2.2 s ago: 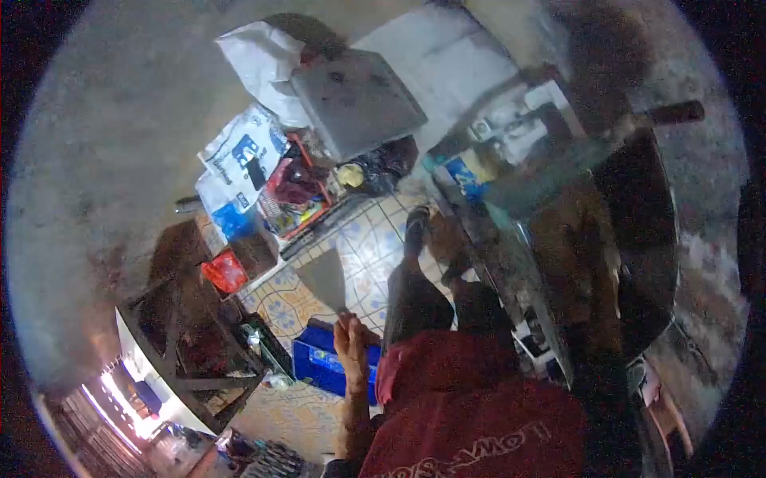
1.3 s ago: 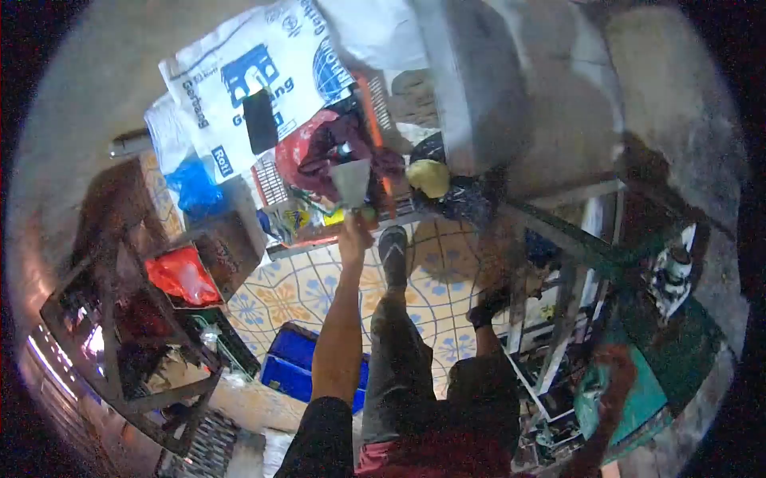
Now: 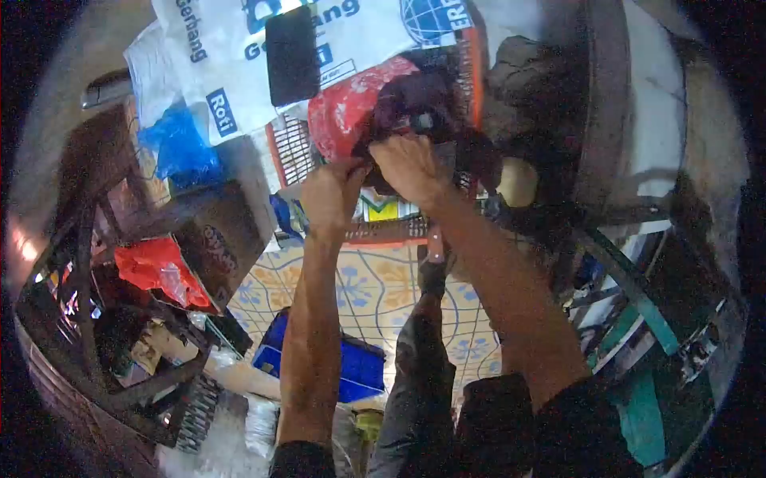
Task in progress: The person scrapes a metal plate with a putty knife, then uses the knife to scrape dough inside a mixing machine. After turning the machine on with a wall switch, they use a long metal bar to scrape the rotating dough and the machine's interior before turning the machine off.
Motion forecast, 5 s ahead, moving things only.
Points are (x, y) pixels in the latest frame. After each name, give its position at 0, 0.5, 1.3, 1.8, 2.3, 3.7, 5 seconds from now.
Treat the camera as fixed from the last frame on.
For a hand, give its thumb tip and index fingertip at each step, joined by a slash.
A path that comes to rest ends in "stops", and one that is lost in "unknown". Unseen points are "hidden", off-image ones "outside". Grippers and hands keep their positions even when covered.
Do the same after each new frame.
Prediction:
black smartphone: (292, 56) (292, 56) (291, 46) (421, 368) outside outside outside
long dark metal bar: hidden hidden hidden hidden hidden (464, 467) outside
left hand: (366, 169)/(358, 165) (326, 159)/(316, 145) (308, 75)/(289, 84) (400, 407)/(415, 367) outside outside outside
right hand: (382, 157)/(382, 158) (392, 150)/(387, 145) (514, 283)/(514, 271) (494, 388)/(495, 379) (421, 451)/(420, 449) (462, 467)/(461, 465) outside

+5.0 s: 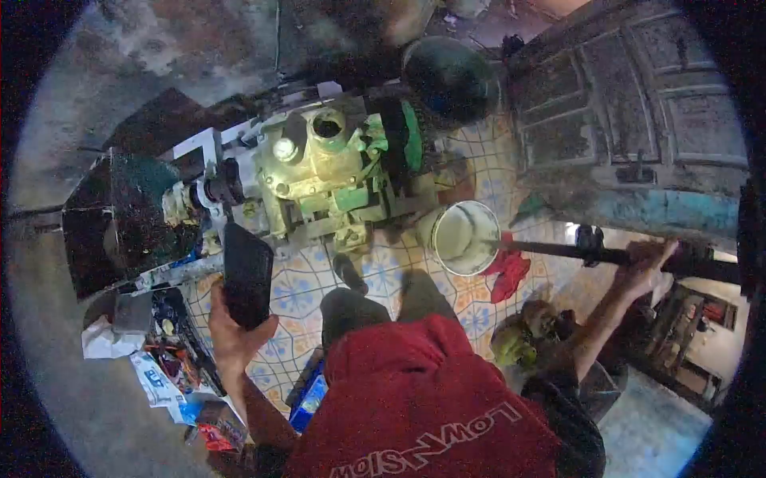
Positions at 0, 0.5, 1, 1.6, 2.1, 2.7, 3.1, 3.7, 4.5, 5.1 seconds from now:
black smartphone: (247, 275) (228, 258) (306, 191) (337, 159) (307, 174) (278, 190) (270, 192) (257, 175) (254, 198) (247, 216)
long dark metal bar: (598, 255) (565, 195) (567, 158) (560, 72) outside hidden hidden hidden hidden outside
left hand: (277, 318)/(241, 280) (251, 302)/(216, 258) (315, 232)/(272, 189) (337, 209)/(285, 158) (319, 227)/(252, 180) (298, 233)/(228, 203) (289, 244)/(227, 203) (280, 218)/(220, 185) (281, 236)/(212, 193) (282, 280)/(206, 210)
right hand: (665, 246)/(661, 236) (632, 171)/(608, 168) (628, 174)/(584, 147) unknown

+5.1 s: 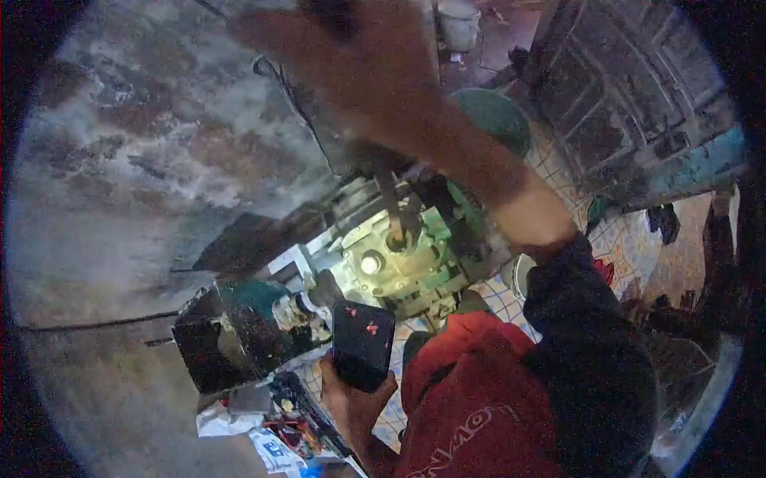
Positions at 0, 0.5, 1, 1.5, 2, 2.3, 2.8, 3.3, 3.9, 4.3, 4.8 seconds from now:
black smartphone: (361, 345) (373, 355) (410, 338) (411, 336) (408, 332) (394, 338) (411, 292) (400, 285) (415, 278) (415, 293) (443, 368)
long dark metal bar: (383, 173) (429, 184) (399, 190) (392, 166) (448, 151) (494, 148) (564, 185) (557, 199) (546, 205) (543, 196) (657, 260)
left hand: (392, 377)/(334, 347) (395, 387)/(348, 360) (425, 371)/(371, 344) (435, 368)/(382, 348) (426, 364)/(377, 341) (412, 370)/(363, 345) (423, 320)/(382, 299) (416, 304)/(377, 284) (422, 302)/(388, 274) (426, 319)/(387, 301) (461, 387)/(428, 366)
right hand: (238, 33)/(276, 27) outside/(412, 19) (399, 21)/(380, 56) outside/(339, 52) (452, 2)/(431, 39) outside/(539, 41) (664, 95)/(642, 114) (643, 81)/(625, 99) (630, 81)/(613, 98) (662, 80)/(645, 96) unknown

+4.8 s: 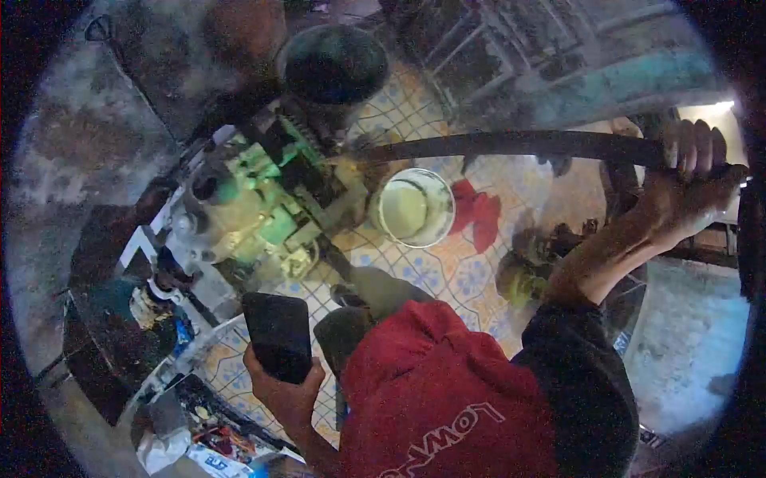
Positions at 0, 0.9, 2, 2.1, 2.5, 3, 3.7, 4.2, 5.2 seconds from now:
black smartphone: (279, 338) (485, 222) (493, 209) (497, 214) (396, 349) outside (130, 443) (200, 463) (265, 451)
long dark metal bar: (563, 145) (566, 125) (542, 109) stops
left hand: (311, 360)/(260, 339) (510, 226)/(486, 218) (515, 209)/(488, 202) (519, 218)/(491, 211) (429, 355)/(388, 366) outside (132, 451)/(133, 448) (201, 463)/(199, 462) unknown

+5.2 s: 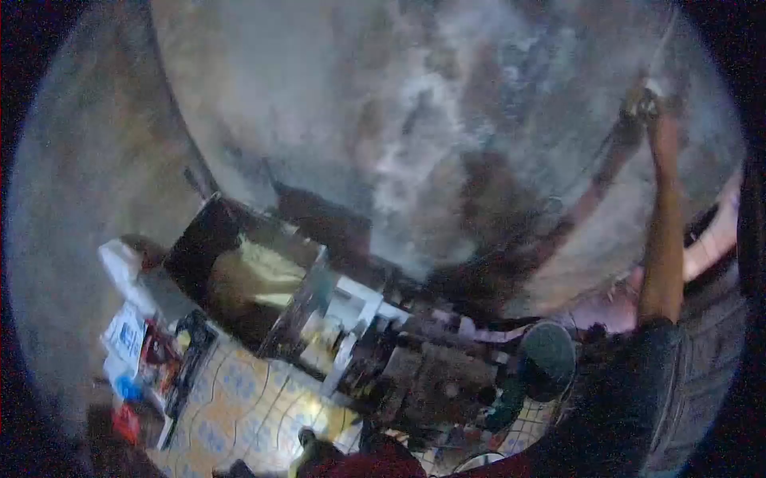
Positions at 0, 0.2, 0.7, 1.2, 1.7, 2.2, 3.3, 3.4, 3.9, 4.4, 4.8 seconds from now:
black smartphone: (234, 468) outside outside (219, 477) (144, 421) (123, 356) (134, 351) stops

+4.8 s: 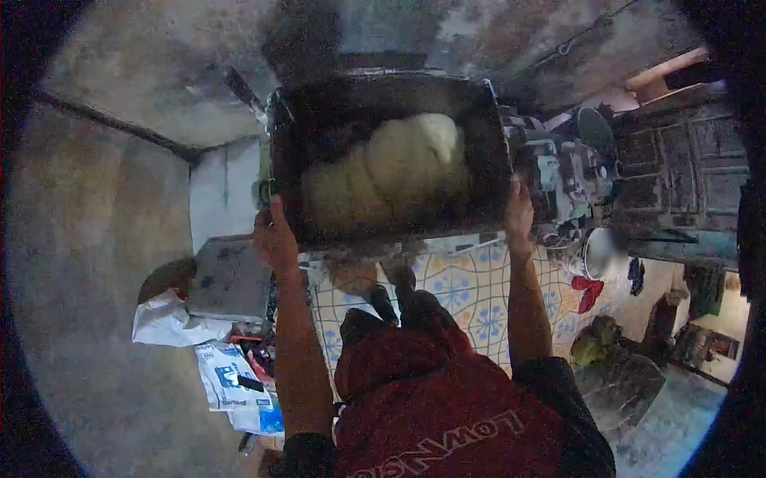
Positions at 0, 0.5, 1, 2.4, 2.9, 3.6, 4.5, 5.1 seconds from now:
right hand: (515, 182)/(521, 182) (516, 180)/(515, 183) (510, 181)/(517, 185) (508, 181)/(521, 173) (438, 131)/(439, 121) (440, 164)/(445, 160) (454, 125)/(455, 119) (423, 187)/(413, 170)

